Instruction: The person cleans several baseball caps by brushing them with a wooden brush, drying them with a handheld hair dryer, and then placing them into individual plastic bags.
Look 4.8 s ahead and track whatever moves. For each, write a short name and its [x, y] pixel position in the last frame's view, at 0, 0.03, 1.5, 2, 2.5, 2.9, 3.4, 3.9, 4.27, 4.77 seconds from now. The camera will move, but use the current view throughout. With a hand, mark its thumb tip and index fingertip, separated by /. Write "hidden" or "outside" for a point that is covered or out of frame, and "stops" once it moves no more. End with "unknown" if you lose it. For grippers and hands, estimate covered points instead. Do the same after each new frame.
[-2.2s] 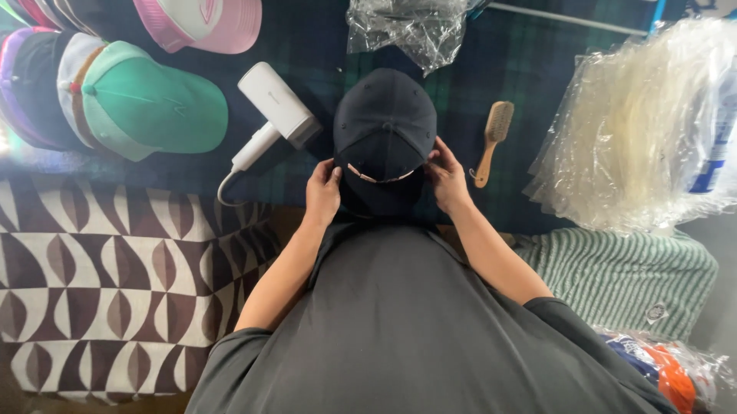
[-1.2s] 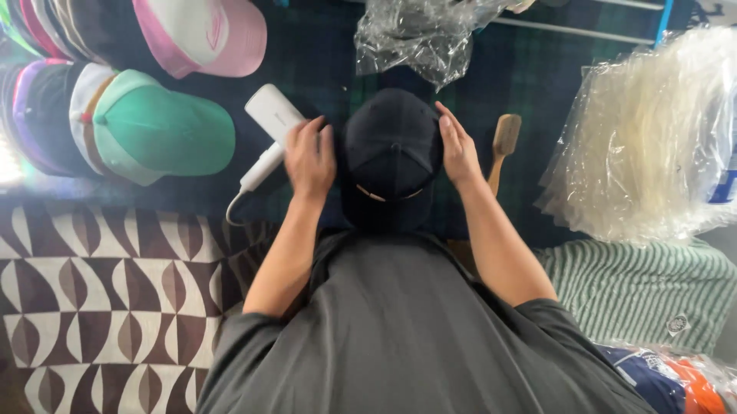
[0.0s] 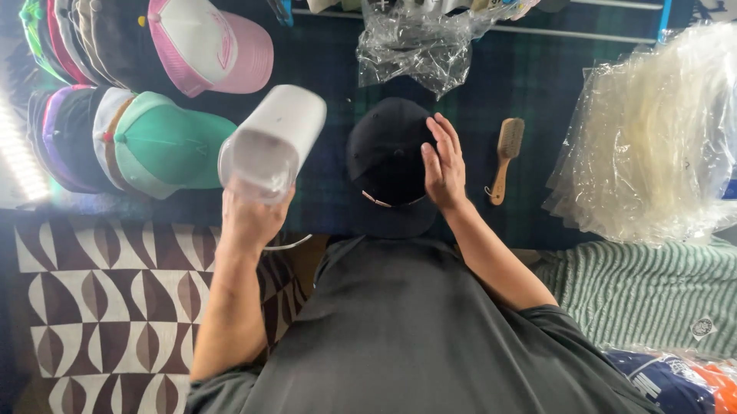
white handheld dryer (steamer): [274, 143] [280, 141] [351, 105] [469, 93] [416, 95] [375, 70] [300, 147] [304, 176] [343, 152] [379, 56]
left hand: [294, 173]/[271, 168] [298, 173]/[275, 169] [324, 149]/[307, 139] [432, 120]/[421, 109] [375, 142]/[367, 109] [348, 95]/[341, 103] [303, 176]/[298, 164] [315, 201]/[312, 199] [337, 177]/[317, 156] [355, 63]/[346, 59]
right hand: [425, 145]/[429, 121] [426, 145]/[430, 120] [444, 145]/[443, 124] [448, 147]/[439, 128] [449, 142]/[445, 124] stops

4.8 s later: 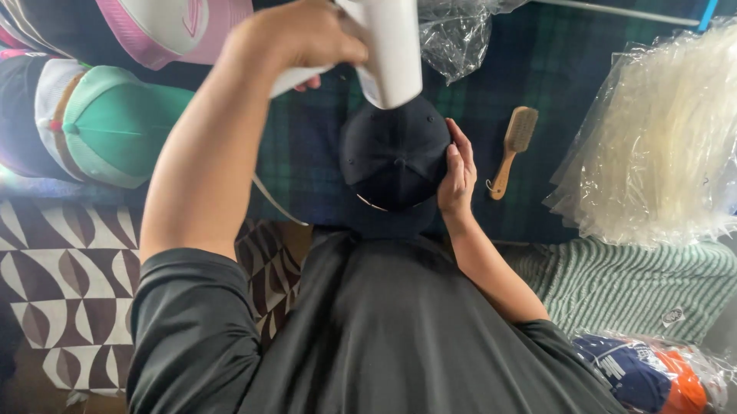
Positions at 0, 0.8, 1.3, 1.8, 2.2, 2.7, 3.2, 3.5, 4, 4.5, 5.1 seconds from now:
white handheld dryer (steamer): [383, 48] [313, 209] [541, 158] [456, 61] [514, 99] [475, 61] [506, 169] [503, 140] [484, 147] [503, 220] [489, 168]
left hand: [355, 61]/[343, 49] [314, 269]/[338, 238] [445, 231]/[448, 200] [364, 203]/[338, 174] stops
right hand: [453, 147]/[451, 122] [461, 236]/[446, 226] [519, 192]/[504, 201] [475, 102]/[484, 76] [529, 118]/[529, 131] [503, 69]/[500, 84] [512, 188]/[497, 190] [514, 162]/[499, 172] [472, 189]/[500, 178] [477, 248]/[484, 240] [496, 186]/[482, 199]

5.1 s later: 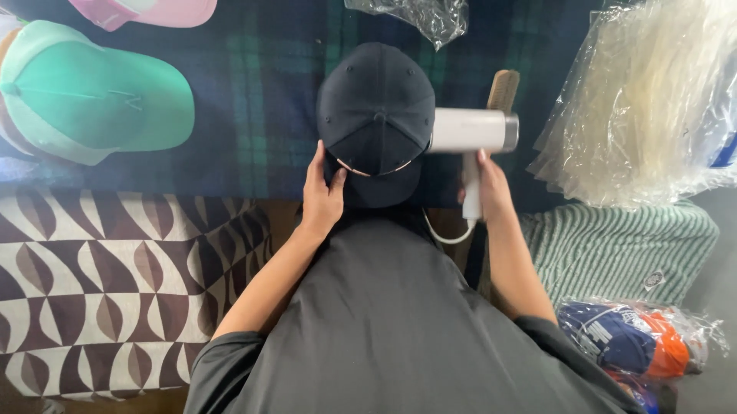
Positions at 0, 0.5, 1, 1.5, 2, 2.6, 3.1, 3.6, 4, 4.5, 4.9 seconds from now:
white handheld dryer (steamer): [473, 133] [466, 77] [478, 70] [512, 171] [294, 148] [323, 126] [286, 171] [269, 63] [284, 31] [261, 138] [309, 192]
left hand: [343, 171]/[319, 142] [343, 174]/[319, 144] [344, 176]/[320, 146] [342, 194]/[327, 167] [319, 185]/[298, 146] [326, 173]/[300, 130] [291, 190]/[271, 174] [264, 101]/[265, 86] [266, 66]/[270, 60] [260, 170]/[256, 152] [341, 236]/[334, 233]
right hand: [481, 151]/[468, 167] [461, 126]/[494, 104] [489, 85]/[485, 103] [503, 206]/[489, 203] [358, 203]/[354, 185] [414, 112]/[411, 90] [418, 114]/[415, 89] [419, 114]/[416, 90] [417, 112]/[415, 87] [428, 111]/[432, 84] [360, 280]/[368, 214]

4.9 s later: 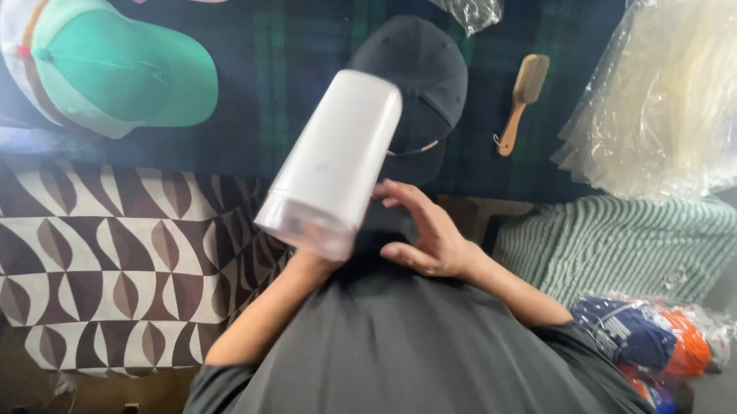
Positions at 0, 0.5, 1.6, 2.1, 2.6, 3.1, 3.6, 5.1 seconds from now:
white handheld dryer (steamer): [332, 163] [463, 182] [471, 194] [377, 194] [409, 199] [513, 175] [502, 48] [535, 38]
left hand: [362, 209]/[356, 207] [353, 175]/[341, 154] [350, 157]/[346, 140] [324, 147]/[342, 141] [343, 153]/[346, 147] [344, 151]/[347, 145] [344, 151]/[346, 144] [410, 15]/[427, 26]
right hand: [385, 251]/[395, 184] [478, 212]/[481, 200] [478, 220]/[491, 191] [402, 222]/[406, 173] [432, 214]/[431, 182] [468, 217]/[478, 199] [487, 104]/[537, 72] [519, 83]/[522, 83]

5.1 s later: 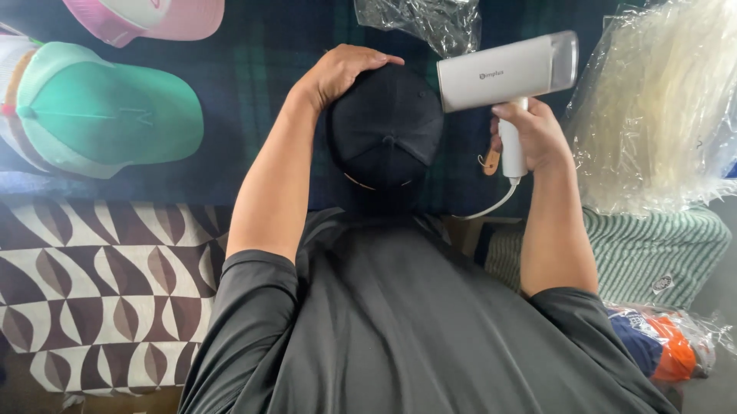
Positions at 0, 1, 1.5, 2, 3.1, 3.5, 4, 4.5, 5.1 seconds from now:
black baseball cap with pink lettering: [385, 138] [385, 138] [385, 138] [385, 138] [382, 136] [383, 138] [381, 155] [388, 177] [388, 211]
white handheld dryer (steamer): [507, 75] [497, 131] [481, 154] [482, 145] [490, 173] stops
left hand: [382, 60]/[401, 66] [388, 58]/[401, 62] [324, 100]/[333, 86] [321, 141]/[320, 121] [328, 145]/[324, 128] [331, 148]/[326, 132] [309, 171]/[284, 111] [317, 180]/[319, 149] [314, 197]/[376, 157]
right hand: [495, 114]/[498, 112] [479, 157]/[478, 159] [460, 149]/[479, 139] [462, 129]/[482, 124] [428, 163]/[433, 136] [427, 163]/[433, 139] [442, 170]/[485, 113] [473, 170]/[461, 146] [469, 158]/[449, 152]

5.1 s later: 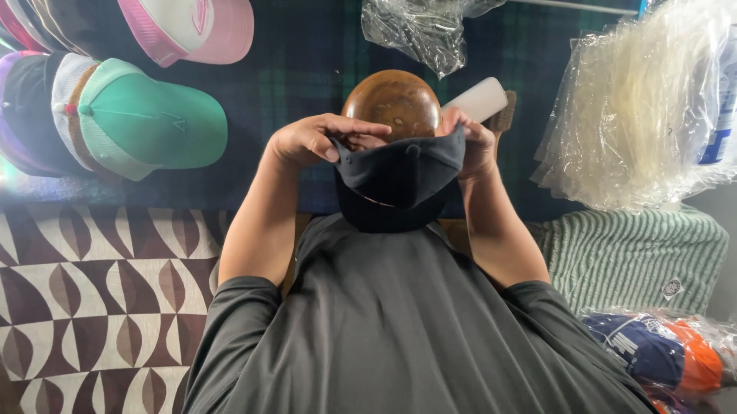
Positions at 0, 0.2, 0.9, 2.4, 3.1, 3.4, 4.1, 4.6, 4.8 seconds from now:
black baseball cap with pink lettering: [397, 181] [394, 172] [396, 145] [398, 104] [396, 83] [401, 144] [389, 165] [387, 154] [398, 168]
left hand: [333, 162]/[386, 128] [321, 133]/[373, 99] [337, 129]/[368, 121] [347, 142]/[331, 128] [341, 129]/[329, 121] [321, 131]/[324, 104] [320, 105]/[333, 108] [313, 118]/[319, 118] [322, 132]/[326, 136]
right hand: [466, 136]/[448, 132] [467, 130]/[439, 103] [476, 125]/[432, 92] [437, 135]/[477, 94] [386, 162]/[372, 140] [459, 168]/[445, 181] [476, 127]/[451, 76] [453, 121]/[448, 93] [452, 123]/[448, 101]

